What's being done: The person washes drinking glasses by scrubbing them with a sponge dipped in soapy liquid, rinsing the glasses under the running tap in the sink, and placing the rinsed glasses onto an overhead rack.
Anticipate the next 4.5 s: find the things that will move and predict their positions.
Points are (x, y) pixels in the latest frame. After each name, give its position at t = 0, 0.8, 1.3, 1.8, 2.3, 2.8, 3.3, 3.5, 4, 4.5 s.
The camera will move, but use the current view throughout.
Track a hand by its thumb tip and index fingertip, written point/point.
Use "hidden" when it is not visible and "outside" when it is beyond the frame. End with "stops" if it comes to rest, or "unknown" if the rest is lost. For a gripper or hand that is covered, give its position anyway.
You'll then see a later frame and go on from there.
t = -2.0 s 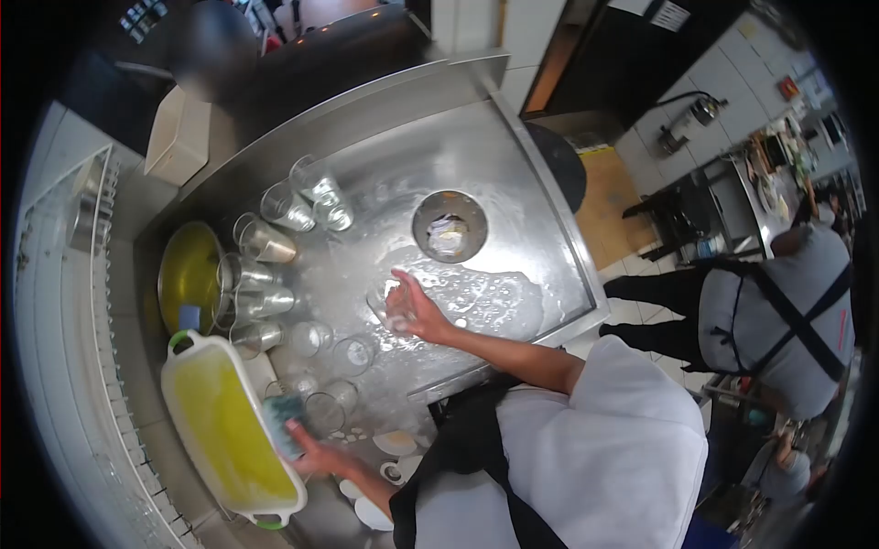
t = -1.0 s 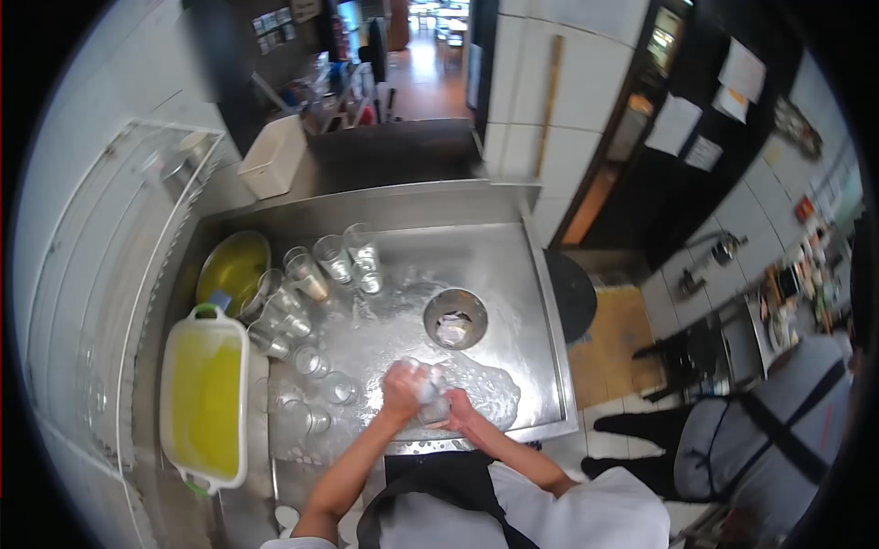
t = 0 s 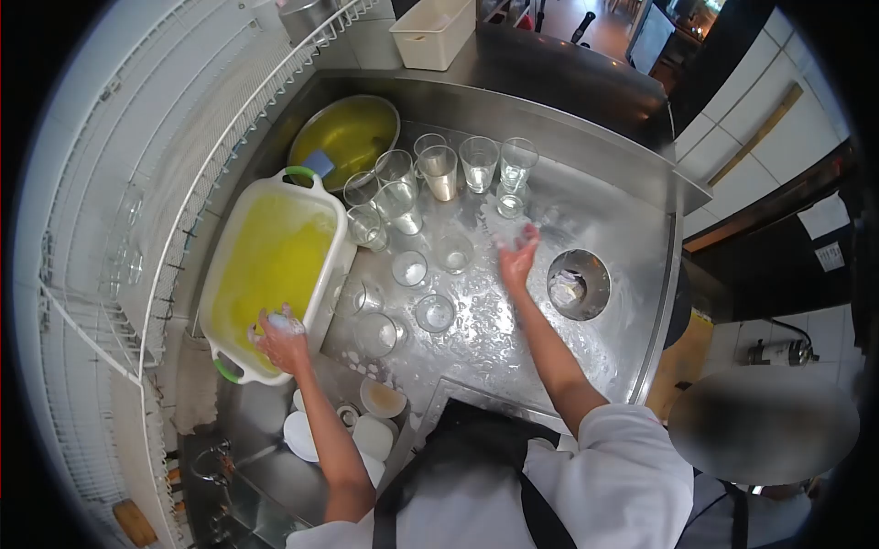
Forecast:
blue sponge: (283, 325) (275, 333) (481, 411) (512, 379) (295, 321) (278, 290) (292, 279) (296, 274) (290, 357) (328, 390)
short clear glass: (511, 203) (521, 295) (497, 402) (505, 365) (467, 337) stops
tall clear glass: (516, 163) (516, 163) (516, 163) (516, 163) (516, 163) (516, 163) (517, 172) (515, 211) (394, 337) (416, 399)
left hand: (284, 311)/(264, 314) (289, 335)/(260, 321) (494, 433)/(493, 414) (514, 377)/(509, 354) (303, 311)/(283, 304) (288, 301)/(261, 282) (295, 291)/(281, 274) (294, 293)/(280, 270) (297, 365)/(278, 360) (346, 392)/(330, 385)
right hand: (490, 240)/(523, 220) (517, 294)/(529, 279) (478, 415)/(463, 375) (516, 354)/(495, 345) (470, 362)/(480, 338) (507, 210)/(541, 194) (499, 188)/(527, 171) (515, 231)/(536, 208) (366, 322)/(356, 332) (410, 425)/(382, 376)

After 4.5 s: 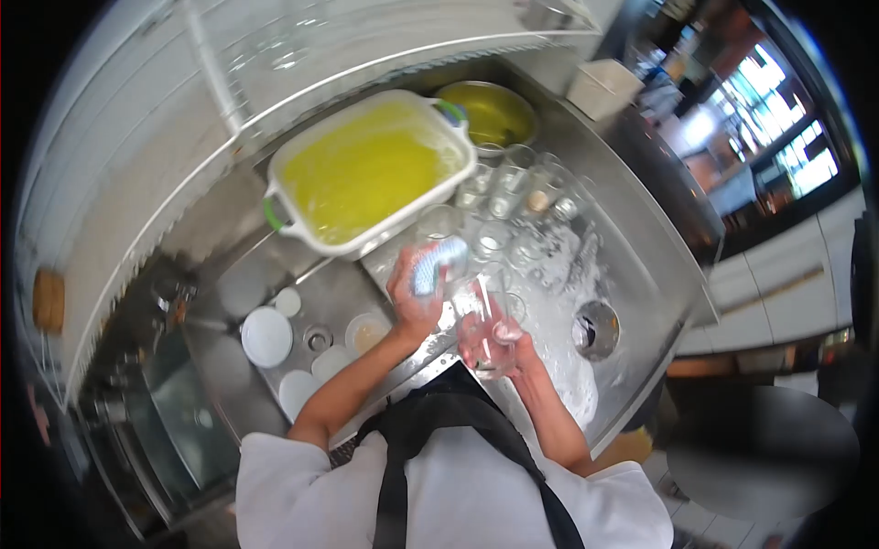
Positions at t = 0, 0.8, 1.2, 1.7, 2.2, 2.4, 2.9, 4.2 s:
blue sponge: (437, 264) (543, 335) (528, 316) (420, 166) (386, 191) (400, 175) (432, 311) (513, 327)
tall clear glass: (483, 323) (533, 341) (584, 329) (621, 239) stops
tall clear glass: (573, 200) (573, 200) (573, 200) (573, 200) (574, 197) (575, 214) (557, 384) (517, 351)
left hand: (450, 275)/(445, 259) (549, 348)/(557, 329) (552, 326)/(552, 323) (438, 165)/(427, 151) (395, 197)/(388, 172) (413, 179)/(403, 162) (442, 312)/(433, 290) (529, 341)/(521, 328)
right hand: (497, 329)/(475, 285) (530, 366)/(565, 320) (602, 318)/(616, 317) (614, 238)/(633, 240) (560, 202)/(589, 203) (567, 210)/(594, 212) (531, 391)/(551, 359) (506, 369)/(526, 330)

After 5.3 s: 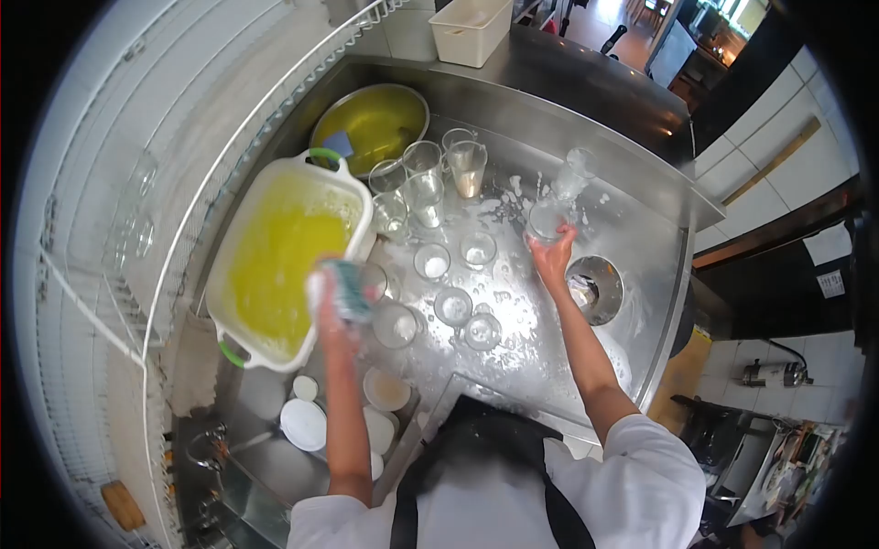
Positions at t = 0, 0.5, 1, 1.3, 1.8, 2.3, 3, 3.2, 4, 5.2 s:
blue sponge: (345, 290) (319, 235) (326, 242) (317, 244) (432, 352) (499, 387) (551, 386) (497, 328) (311, 240) (531, 415)
tall clear glass: (547, 222) (525, 140) stops
tall glass with brownish residue: (467, 169) (467, 169) (522, 236) (597, 380) (544, 381) (500, 384) (551, 351) (570, 284) (552, 193) (552, 193)
clear glass mug: (459, 140) (459, 140) (459, 140) (459, 140) (459, 140) (459, 140) (459, 140) (459, 140) (458, 150) (523, 398)
left hand: (331, 274)/(332, 258) (309, 224)/(284, 211) (337, 251)/(318, 221) (328, 247)/(314, 225) (429, 363)/(415, 326) (519, 366)/(513, 366) (566, 387)/(578, 372) (510, 318)/(505, 306) (327, 240)/(303, 219) (530, 427)/(542, 401)
right hand: (534, 236)/(559, 227) (484, 193)/(512, 178) (508, 241)/(532, 215) (575, 392)/(630, 345) (562, 375)/(526, 345) (503, 421)/(515, 367) (580, 337)/(551, 317) (587, 276)/(583, 263) (467, 185)/(464, 169) (546, 384)/(541, 380)

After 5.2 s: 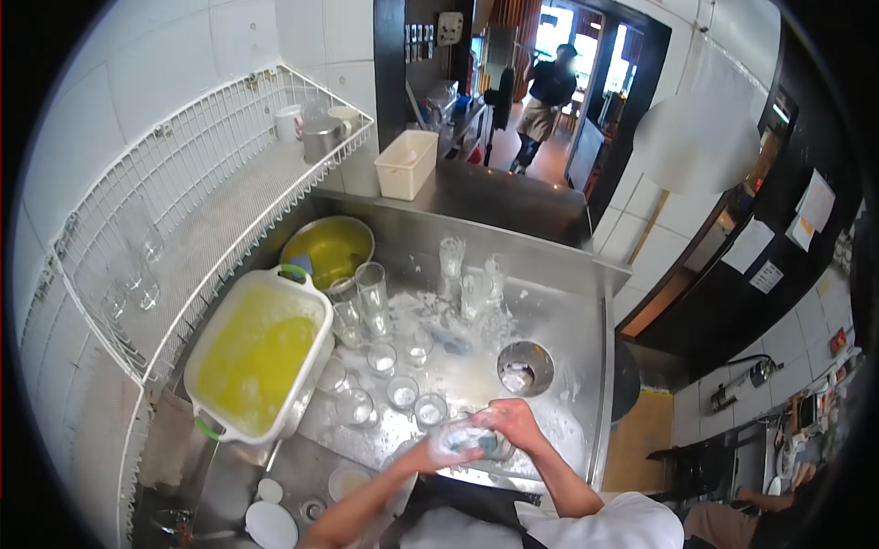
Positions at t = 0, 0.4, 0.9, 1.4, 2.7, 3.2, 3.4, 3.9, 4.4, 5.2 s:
blue sponge: (474, 442) (467, 447) (435, 398) (397, 395) (279, 351) (338, 355) (417, 404) (468, 452) (469, 385) (467, 362)
clear glass mug: (468, 441) (482, 450) (475, 395) (485, 355) (479, 331) stops
tall clear glass: (375, 310) (375, 310) (375, 310) (375, 310) (374, 305) (409, 357) (455, 419) (481, 450) (494, 398) (485, 408)
left hand: (475, 452)/(481, 430) (483, 467)/(491, 448) (461, 391)/(455, 381) (391, 374)/(396, 380) (286, 350)/(288, 345) (344, 350)/(334, 343) (419, 389)/(418, 386) (482, 447)/(487, 439) (482, 379)/(478, 372) (481, 360)/(474, 360)
right hand: (480, 415)/(476, 414) (484, 439)/(491, 439) (487, 410)/(482, 406) (481, 371)/(488, 379) (369, 326)/(372, 298) (418, 376)/(402, 353) (463, 437)/(435, 411) (495, 465)/(489, 424) (498, 416)/(504, 373) (501, 418)/(466, 407)

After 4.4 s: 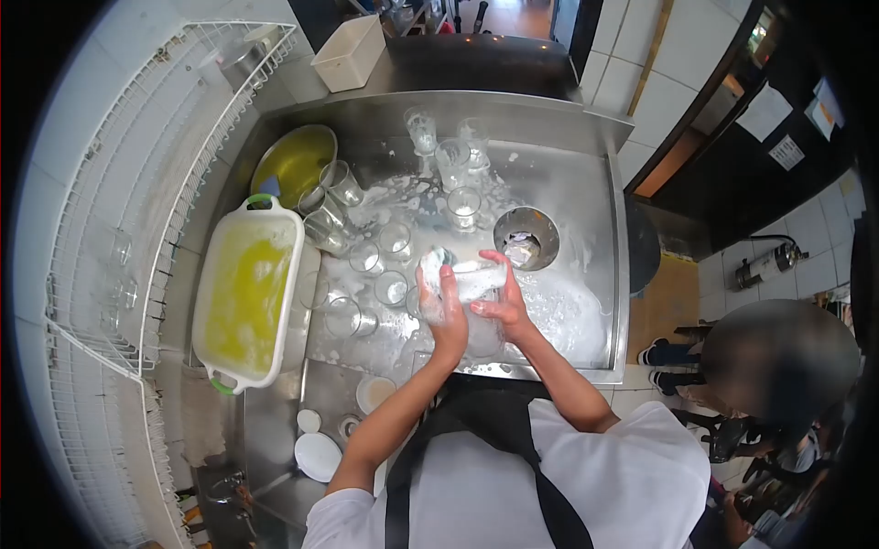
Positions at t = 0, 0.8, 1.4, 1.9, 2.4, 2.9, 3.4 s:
blue sponge: (438, 274) (436, 246) (434, 249) (415, 258) (358, 306) (257, 272) (267, 279)
tall clear glass: (474, 284) (468, 297) (472, 297) (460, 292) (420, 261) (393, 152) (388, 144)
left hand: (450, 265)/(448, 256) (452, 241)/(445, 242) (455, 246)/(446, 241) (442, 262)/(437, 241) (365, 291)/(355, 287) (266, 266)/(247, 259) (276, 284)/(263, 265)
right hand: (478, 308)/(483, 252) (485, 308)/(448, 298) (492, 293)/(448, 295) (476, 259)/(442, 265) (429, 224)/(406, 232) (367, 153)/(394, 138) (333, 198)/(347, 163)

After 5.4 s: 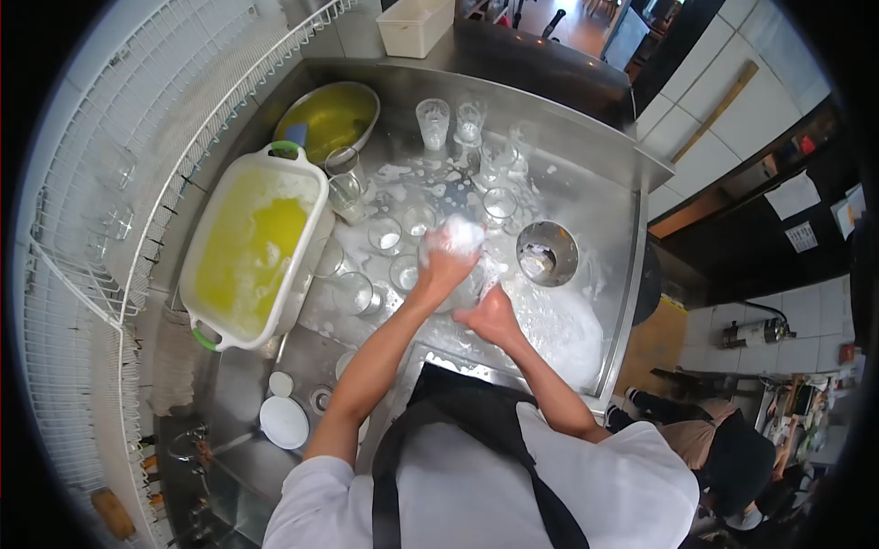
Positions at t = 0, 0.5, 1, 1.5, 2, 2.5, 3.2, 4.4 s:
blue sponge: (459, 236) (485, 248) (318, 229) (277, 218) (281, 226) (275, 222) (419, 243) (519, 276)
tall clear glass: (471, 277) (496, 271) (447, 162) (429, 130) (433, 146) stops
clear drinking glass: (346, 198) (346, 198) (346, 198) (346, 198) (346, 198) (391, 185) (479, 221) (534, 331)
left hand: (478, 246)/(478, 235) (504, 262)/(509, 240) (335, 226)/(322, 211) (291, 225)/(279, 197) (295, 227)/(281, 207) (283, 217)/(273, 209) (427, 228)/(422, 229) (532, 287)/(529, 269)
right hand: (457, 307)/(471, 264) (515, 251)/(491, 245) (435, 149)/(467, 137) (405, 158)/(419, 135) (355, 212)/(361, 197) (398, 178)/(412, 176) (454, 235)/(487, 212) (547, 292)/(510, 273)

